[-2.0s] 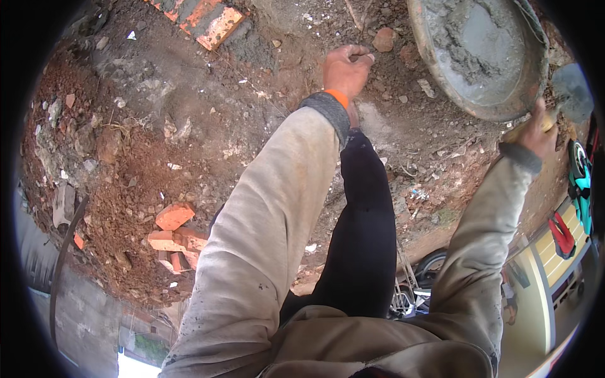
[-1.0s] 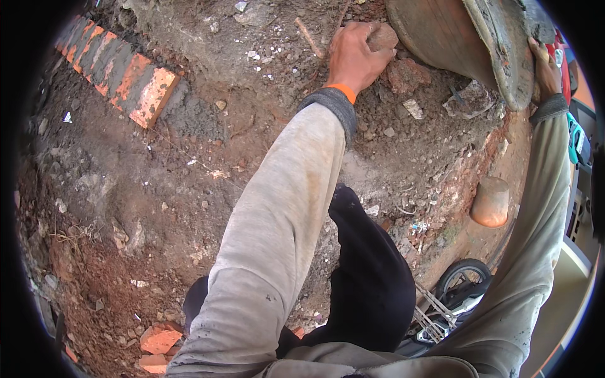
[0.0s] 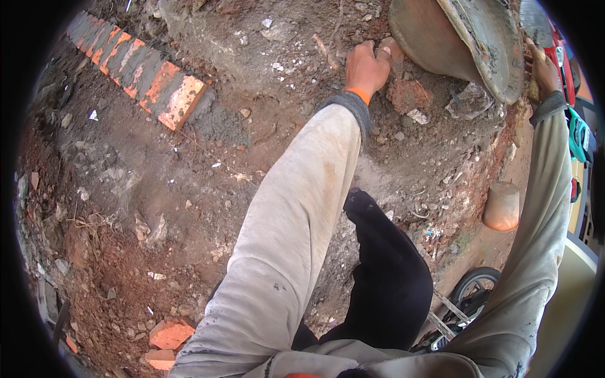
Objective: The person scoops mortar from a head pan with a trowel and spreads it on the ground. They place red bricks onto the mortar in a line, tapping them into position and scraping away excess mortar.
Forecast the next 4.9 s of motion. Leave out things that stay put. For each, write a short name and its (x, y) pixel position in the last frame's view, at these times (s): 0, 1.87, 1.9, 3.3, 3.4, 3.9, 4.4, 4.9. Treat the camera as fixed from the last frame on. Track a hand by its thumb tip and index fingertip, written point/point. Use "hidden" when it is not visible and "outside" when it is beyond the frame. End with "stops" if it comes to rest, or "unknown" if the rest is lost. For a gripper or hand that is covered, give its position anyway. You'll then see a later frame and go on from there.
steel trowel with wooden handle: (534, 33) (328, 153) (327, 151) (324, 111) (322, 104) (260, 134) (231, 149) (233, 138)
left hand: (386, 51)/(370, 45) (288, 165)/(278, 153) (298, 174)/(289, 163) (299, 183)/(297, 182) (312, 229)/(310, 225) (204, 151)/(203, 151) (216, 167)/(209, 162) (211, 167)/(201, 154)
right hand: (527, 39)/(525, 43) (349, 191)/(353, 169) (349, 190)/(352, 168) (318, 161)/(328, 154) (315, 160)/(323, 155) (266, 191)/(275, 181) (255, 192)/(263, 178) (255, 175)/(266, 162)

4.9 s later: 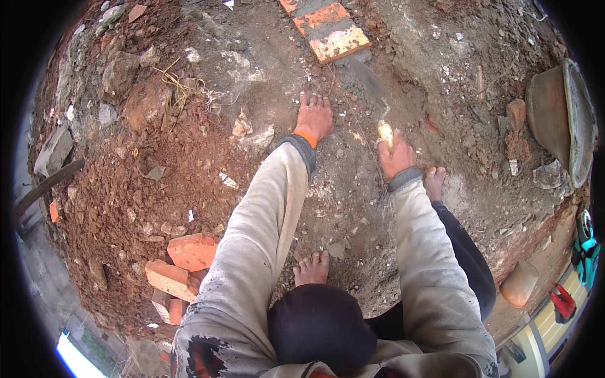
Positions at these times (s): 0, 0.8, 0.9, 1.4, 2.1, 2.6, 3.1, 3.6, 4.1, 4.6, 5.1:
steel trowel with wooden handle: (376, 99) (327, 93) (328, 76) (334, 82) (356, 108) (413, 133) (583, 169) (568, 133) (577, 151) (565, 140) (411, 112)
left hand: (329, 113)/(323, 97) (244, 118)/(241, 108) (232, 126)/(227, 117) (237, 130)/(231, 122) (245, 125)/(238, 117) (237, 124)/(232, 117) (474, 113)/(469, 91) (576, 137)/(560, 107) (527, 43)/(527, 48) unknown
right hand: (380, 140)/(391, 136) (357, 130)/(371, 114) (349, 115)/(364, 95) (352, 120)/(360, 111) (371, 140)/(384, 132) (458, 183)/(466, 157) (585, 202)/(591, 194) (572, 150)/(566, 143) (583, 177)/(577, 168) (569, 186)/(564, 165) (413, 142)/(423, 134)

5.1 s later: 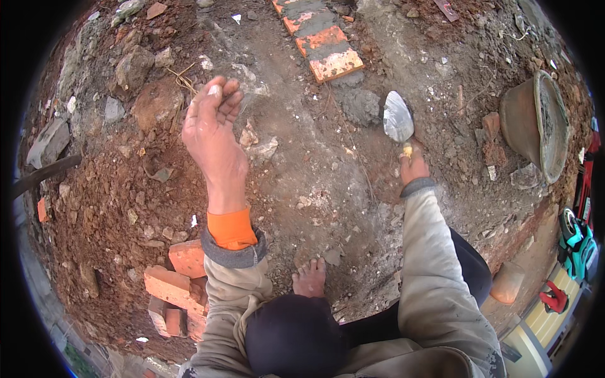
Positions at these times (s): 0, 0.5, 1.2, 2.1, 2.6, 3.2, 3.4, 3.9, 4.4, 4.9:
steel trowel with wooden handle: (400, 128) (373, 120) (380, 122) (384, 142) (376, 116) (359, 108) (353, 107) (341, 107) (358, 111) (344, 114)
left hand: (212, 90)/(219, 79) (246, 98)/(248, 88) (273, 99)/(274, 89) (271, 103)/(272, 94) (282, 108)/(284, 100) (289, 108)/(289, 99) (313, 112)/(314, 104) (304, 115)/(305, 108) (290, 131)/(290, 124) (240, 142)/(232, 133)
right hand: (402, 155)/(411, 147) (383, 133)/(391, 131) (397, 141)/(403, 135) (388, 163)/(397, 160) (376, 137)/(385, 137) (362, 124)/(367, 125) (358, 124)/(365, 124) (352, 114)/(355, 120) (377, 131)/(380, 120) (356, 131)/(361, 127)

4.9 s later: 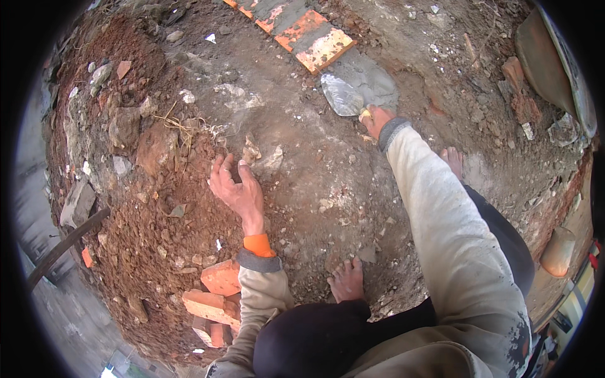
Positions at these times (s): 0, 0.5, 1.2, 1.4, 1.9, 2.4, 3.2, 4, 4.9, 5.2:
steel trowel with wooden handle: (347, 101) (419, 74) (398, 81) (392, 71) (451, 74) (437, 81) (411, 86) (378, 67) stops
pale orange-red brick: (210, 307) (210, 307) (191, 304) (175, 294) (350, 59) (345, 69) (343, 73) (347, 74) stops
left hand: (240, 164)/(231, 157) (250, 226)/(228, 210) (205, 303)/(178, 310) (185, 302)/(160, 271) (361, 72)/(343, 45) (355, 82)/(339, 53) (334, 89)/(315, 98) (341, 79)/(315, 85) (352, 72)/(318, 84) (351, 70)/(317, 83)
right hand: (364, 116)/(370, 110) (455, 103)/(456, 87) (426, 116)/(423, 98) (427, 115)/(427, 97) (459, 127)/(460, 113) (451, 134)/(452, 117) (426, 133)/(433, 122) (381, 111)/(393, 106) stops

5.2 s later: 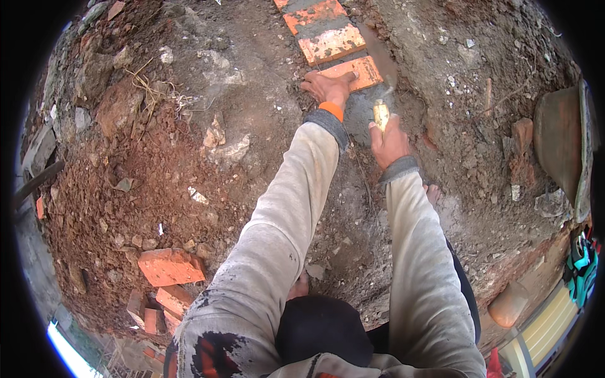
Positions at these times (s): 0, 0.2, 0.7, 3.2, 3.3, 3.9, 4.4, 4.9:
steel trowel with wooden handle: (386, 76) (382, 74) (434, 61) (439, 127) (444, 125) (457, 133) (454, 140) (450, 143)
red brick with chipped corner: (171, 266) (171, 266) (171, 266) (374, 124) (377, 121) (374, 112) (367, 110) (365, 109)
left hand: (355, 75)/(313, 77) (355, 74)/(312, 76) (353, 76)/(313, 79) (367, 153)/(344, 113) (375, 145)/(356, 108) (372, 126)/(372, 97) (366, 125)/(363, 96) (365, 121)/(363, 95)
right hand: (373, 125)/(388, 124) (373, 124)/(388, 121) (404, 85)/(408, 75) (437, 167)/(438, 160) (439, 164)/(440, 157) (451, 173)/(452, 167) (448, 178)/(449, 172) (445, 181)/(448, 179)

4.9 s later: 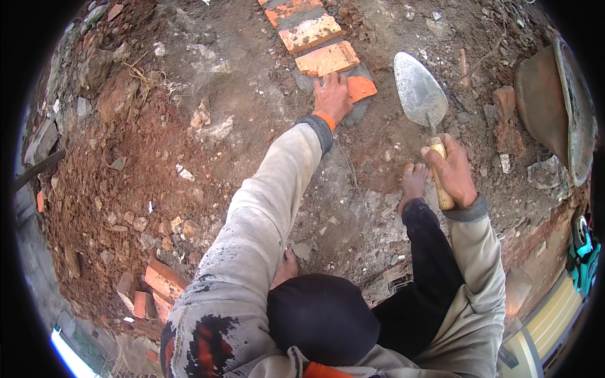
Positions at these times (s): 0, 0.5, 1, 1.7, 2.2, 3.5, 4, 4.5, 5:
steel trowel with wooden handle: (428, 112) (472, 79) (433, 74) (415, 79) (419, 68) (413, 75) (446, 107) (446, 108) (523, 102)
left hand: (348, 103)/(344, 78) (329, 110)/(306, 97) (328, 116)/(310, 86) (330, 114)/(319, 91) (347, 107)/(346, 85) (347, 102)/(355, 93) (317, 116)/(311, 106) (336, 148)/(332, 141) (358, 177)/(364, 161)
right hand: (426, 149)/(430, 148) (442, 92)/(442, 86) (396, 79)/(400, 74) (383, 84)/(387, 74) (385, 77)/(389, 70) (383, 81)/(390, 72) (446, 141)/(445, 151) (447, 143)/(445, 150) (521, 148)/(516, 137)

